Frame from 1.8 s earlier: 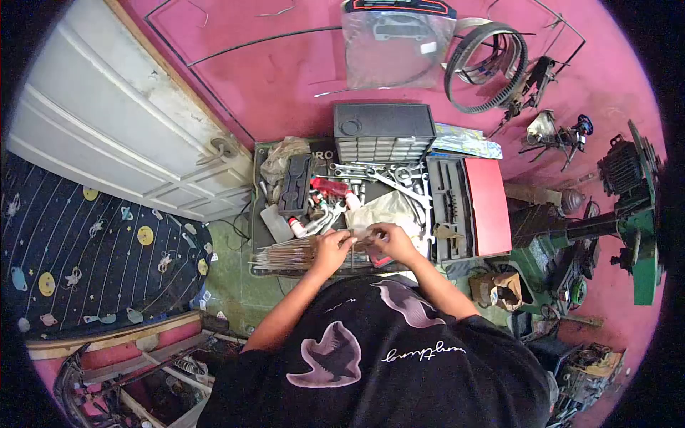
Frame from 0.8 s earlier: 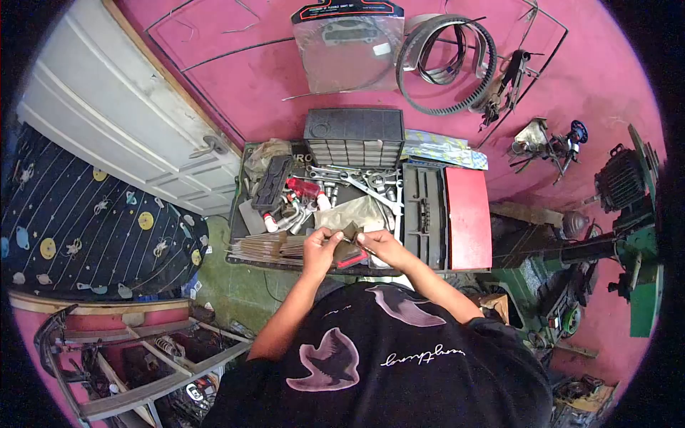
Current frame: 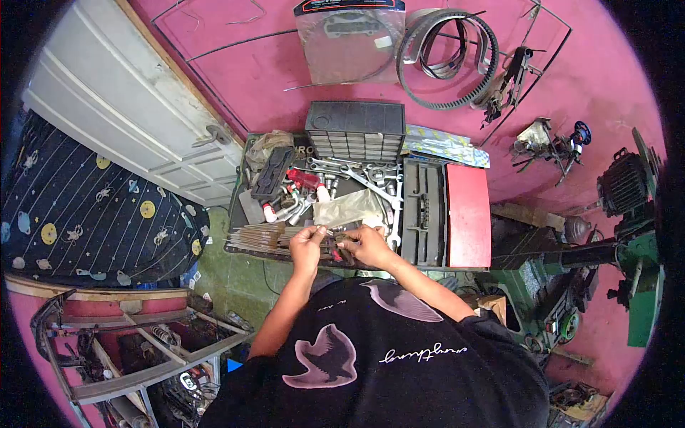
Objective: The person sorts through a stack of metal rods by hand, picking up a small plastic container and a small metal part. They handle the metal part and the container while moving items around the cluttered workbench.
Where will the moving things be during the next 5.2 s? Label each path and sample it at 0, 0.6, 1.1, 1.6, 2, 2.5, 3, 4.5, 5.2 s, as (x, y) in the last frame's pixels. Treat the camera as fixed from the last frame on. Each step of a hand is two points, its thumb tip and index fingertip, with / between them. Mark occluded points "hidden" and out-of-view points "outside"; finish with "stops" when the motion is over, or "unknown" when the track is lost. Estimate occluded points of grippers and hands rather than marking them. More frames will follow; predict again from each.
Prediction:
bundle of thin metal rods: (265, 239) (265, 239) (265, 239) (268, 241) (268, 240) (280, 241) (280, 241) (277, 236) (274, 231)
small brown piece of sandpaper: (345, 247) (409, 242) (415, 236) stops
left hand: (323, 229)/(325, 231) (220, 226)/(222, 226) (329, 245)/(328, 243) (310, 242)/(310, 239) (299, 233)/(300, 232) (297, 240)/(289, 240) (298, 239)/(292, 238) (287, 240)/(283, 236) (305, 236)/(305, 232)
right hand: (340, 246)/(339, 240) (406, 240)/(412, 239) (335, 247)/(332, 238) (329, 225)/(325, 228) (316, 220)/(314, 221) (332, 226)/(335, 229) (323, 238)/(326, 234) (323, 243)/(323, 228) (322, 233)/(320, 233)

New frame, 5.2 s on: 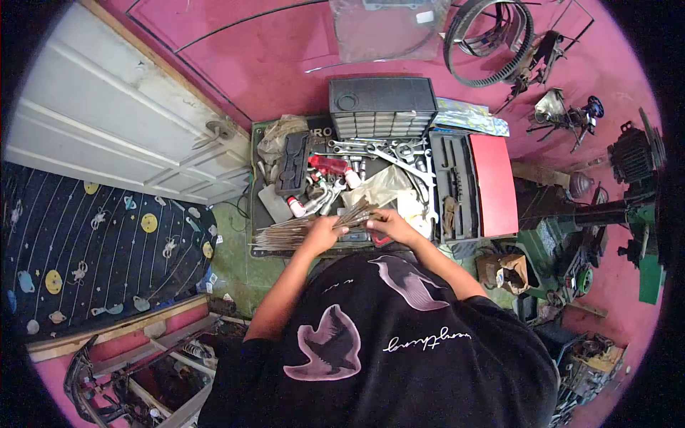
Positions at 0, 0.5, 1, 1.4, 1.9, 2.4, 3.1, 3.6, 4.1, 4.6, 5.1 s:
bundle of thin metal rods: (310, 228) (304, 233) (304, 233) (304, 233) (307, 232) (305, 233) (301, 234) (303, 233) (307, 231) (304, 235) (291, 233)
left hand: (348, 229)/(345, 224) (391, 212)/(391, 203) (387, 177)/(383, 169) (383, 182)/(381, 170) (347, 226)/(344, 220) (328, 238)/(323, 229) (330, 237)/(327, 234) (313, 241)/(310, 227) (312, 242)/(311, 229) (277, 230)/(276, 228) (298, 243)/(297, 236)
right hand: (367, 224)/(363, 223) (395, 204)/(388, 197) (387, 171)/(384, 164) (388, 168)/(388, 166) (370, 209)/(366, 210) (350, 232)/(347, 222) (344, 234)/(341, 223) (356, 226)/(355, 213) (353, 231)/(355, 213) (309, 218)/(305, 213) (310, 231)/(311, 226)

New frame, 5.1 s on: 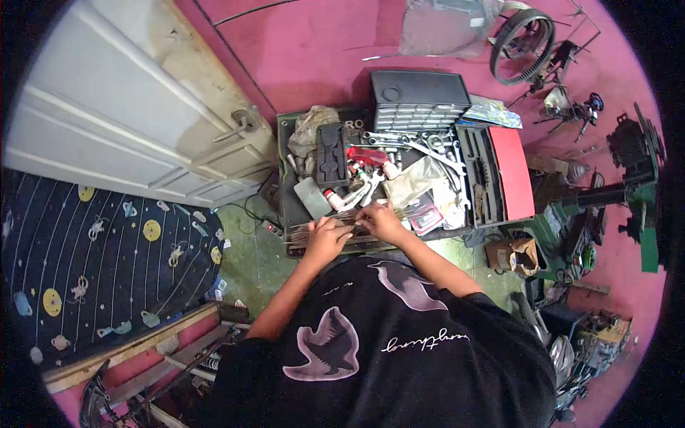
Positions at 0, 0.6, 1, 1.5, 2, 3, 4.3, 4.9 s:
bundle of thin metal rods: (326, 229) (332, 230) (332, 230) (332, 230) (332, 230) (332, 230) (341, 228) (342, 229)
small brown piece of sandpaper: (478, 198) (478, 198) (483, 194) (480, 197) (455, 225) (483, 208) stops
left hand: (350, 236)/(348, 229) (416, 212)/(416, 207) (447, 192)/(445, 189) (467, 190)/(467, 187) (433, 200)/(431, 196) (440, 230)/(438, 230) (376, 226)/(369, 227) (375, 227)/(370, 224)
right hand: (361, 223)/(361, 217) (449, 191)/(448, 191) (484, 203)/(483, 193) (486, 184)/(477, 183) (458, 212)/(456, 214) (447, 231)/(443, 222) (416, 210)/(421, 209) (402, 213)/(406, 210)

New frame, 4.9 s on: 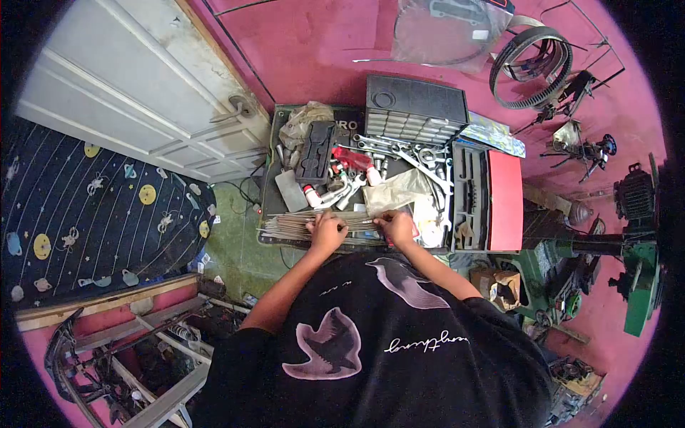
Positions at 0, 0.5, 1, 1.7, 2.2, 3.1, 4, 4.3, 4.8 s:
bundle of thin metal rods: (316, 226) (324, 224) (312, 225) (302, 223) (311, 225) (345, 234) (345, 234) (345, 234) (325, 233)
small brown piece of sandpaper: (464, 231) (464, 231) (464, 231) (464, 231) (464, 231) (449, 222) (417, 245) (466, 233) (465, 232)
left hand: (346, 230)/(342, 226) (312, 219)/(308, 213) (301, 218)/(298, 212) (319, 222)/(319, 214) (369, 234)/(373, 231) (429, 225)/(428, 224) (362, 224)/(367, 223) (333, 218)/(334, 218) (386, 239)/(381, 235)
right hand: (376, 221)/(381, 219) (371, 214)/(374, 214) (331, 218)/(327, 210) (334, 217)/(334, 212) (399, 218)/(395, 216) (453, 227)/(449, 217) (425, 253)/(425, 251) (470, 234)/(474, 229) (392, 234)/(391, 233)

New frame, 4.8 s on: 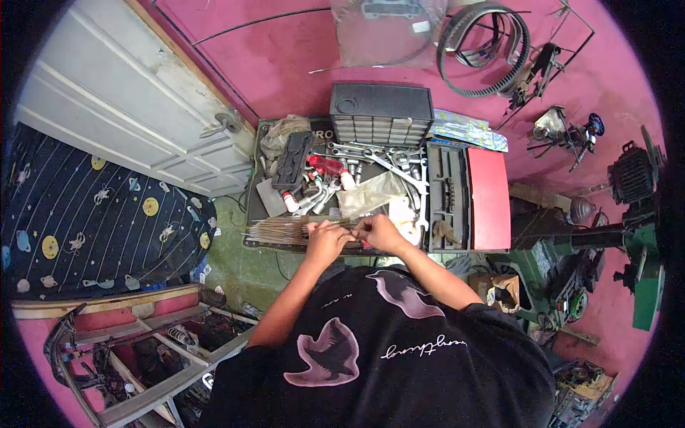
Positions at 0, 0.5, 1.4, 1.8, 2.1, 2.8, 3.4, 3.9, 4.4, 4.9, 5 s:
small brown piece of sandpaper: (443, 232) (443, 232) (443, 232) (443, 232) (443, 232) (443, 232) (443, 232) (443, 232) (449, 230) (393, 211) (391, 217)
left hand: (351, 237)/(347, 234) (315, 236)/(310, 233) (318, 227)/(317, 226) (318, 229)/(317, 227) (304, 227)/(303, 224) (276, 228)/(274, 225) (287, 222)/(286, 218) (329, 234)/(332, 229) (374, 209)/(372, 207) (386, 207)/(386, 204) (385, 211)/(385, 209)
right hand: (358, 233)/(358, 231) (360, 215)/(363, 216) (356, 215)/(360, 215) (351, 225)/(357, 224) (352, 219)/(356, 210) (299, 225)/(299, 221) (298, 223)/(297, 217) (359, 226)/(359, 220) (444, 233)/(443, 226) (400, 213)/(393, 210) (396, 220)/(393, 219)

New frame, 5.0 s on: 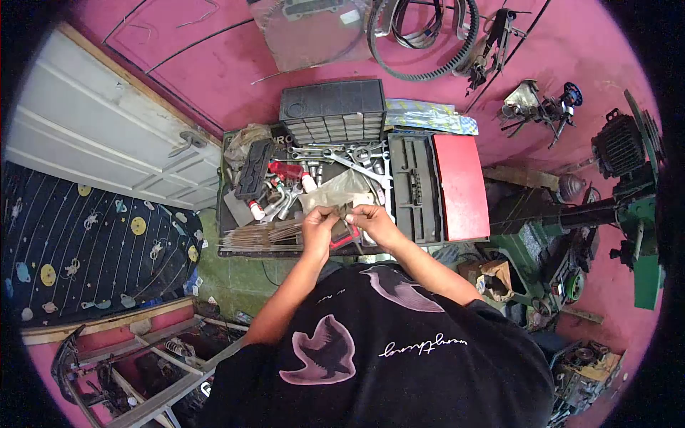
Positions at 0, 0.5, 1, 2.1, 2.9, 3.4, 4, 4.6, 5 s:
bundle of thin metal rods: (265, 236) (265, 236) (265, 236) (259, 236) (260, 235) (259, 236) (255, 235) (243, 237) (245, 236)
small brown piece of sandpaper: (344, 217) (352, 243) (373, 227) (415, 230) stops
left hand: (337, 211)/(336, 210) (279, 212)/(280, 212) (307, 220)/(304, 219) (284, 234)/(280, 232) (280, 232)/(277, 230) (272, 232)/(271, 228) (248, 232)/(246, 229) (257, 232)/(256, 227) (290, 237)/(290, 233)
right hand: (348, 220)/(346, 218) (355, 241)/(360, 237) (369, 217)/(377, 204) (321, 215)/(324, 218) (313, 221)/(319, 221) (308, 232)/(314, 223) (282, 225)/(285, 212) (273, 228)/(278, 224) (302, 230)/(315, 233)

